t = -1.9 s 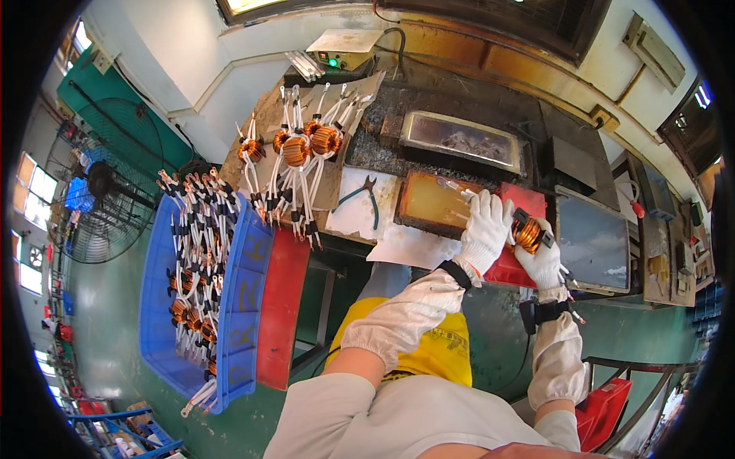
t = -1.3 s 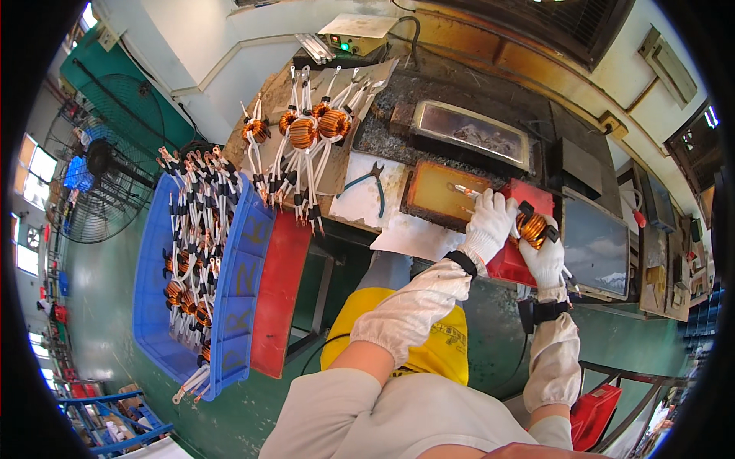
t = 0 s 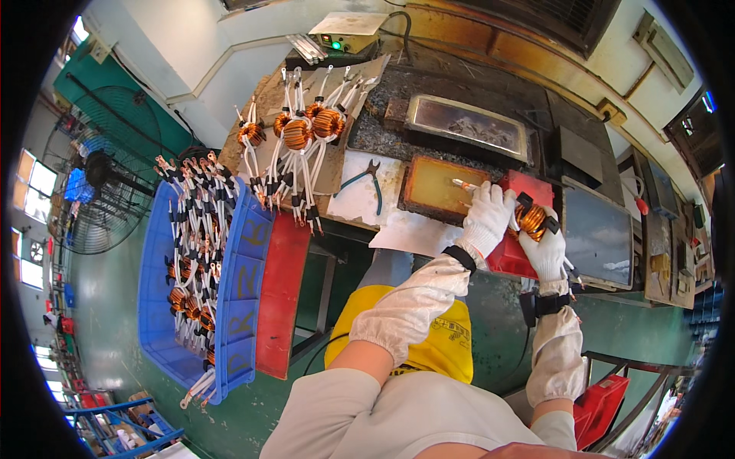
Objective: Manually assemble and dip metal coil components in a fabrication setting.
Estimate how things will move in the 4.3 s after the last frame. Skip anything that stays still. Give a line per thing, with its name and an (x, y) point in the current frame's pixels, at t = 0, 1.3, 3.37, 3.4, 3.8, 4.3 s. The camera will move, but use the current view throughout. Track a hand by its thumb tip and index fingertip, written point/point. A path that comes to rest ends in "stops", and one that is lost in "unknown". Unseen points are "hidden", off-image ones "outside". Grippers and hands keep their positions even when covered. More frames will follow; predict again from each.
copper toroidal coil with white leads: (532, 219) (537, 222) (537, 184) (536, 182) (534, 172) (531, 166)
left hand: (506, 206)/(505, 192) (488, 218)/(497, 187) (310, 279)/(291, 260) stops
right hand: (525, 232)/(540, 207) (527, 228)/(541, 212) (529, 193)/(542, 178) (528, 192)/(542, 177) (526, 180)/(539, 176) (523, 172)/(537, 171)

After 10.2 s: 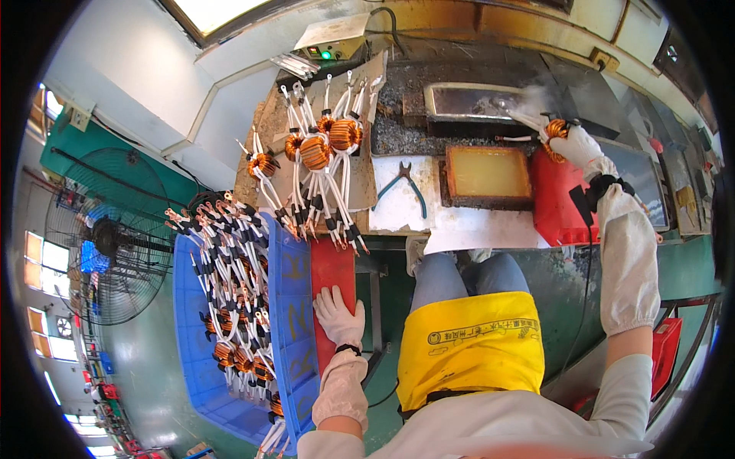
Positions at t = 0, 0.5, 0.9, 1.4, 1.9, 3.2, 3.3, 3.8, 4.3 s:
copper toroidal coil with white leads: (556, 131) (556, 134) (554, 133) (556, 135) (555, 133) (560, 139) (561, 139) (568, 148) (578, 159)
right hand: (549, 137)/(564, 136) (544, 137)/(564, 140) (546, 141)/(567, 135) (551, 144)/(568, 138) (544, 137)/(567, 138) (557, 151)/(570, 140) (558, 152)/(570, 141) (563, 161)/(574, 142) (567, 169)/(580, 153)

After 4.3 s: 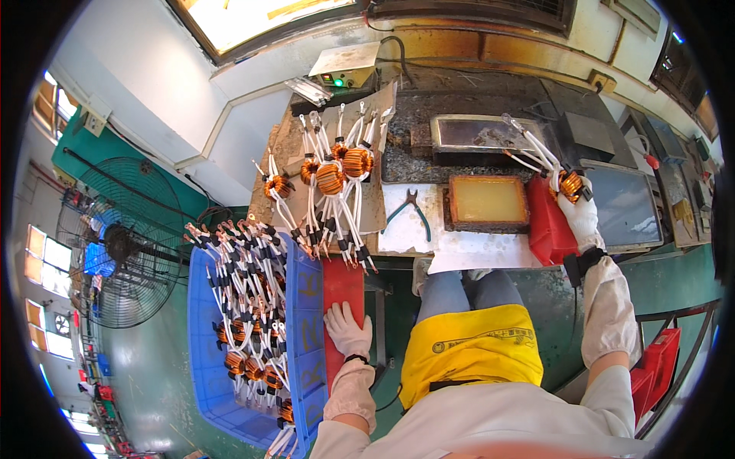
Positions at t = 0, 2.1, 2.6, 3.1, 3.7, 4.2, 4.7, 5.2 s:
copper toroidal coil with white leads: (571, 185) (563, 162) (563, 162) (564, 163) (565, 165) (567, 168) (569, 167) (593, 175)
right hand: (560, 194)/(573, 178) (556, 172)/(572, 158) (555, 170)/(570, 159) (556, 172)/(571, 159) (556, 171)/(569, 164) (558, 174)/(569, 166) (560, 172)/(572, 163) (601, 168)/(588, 168)

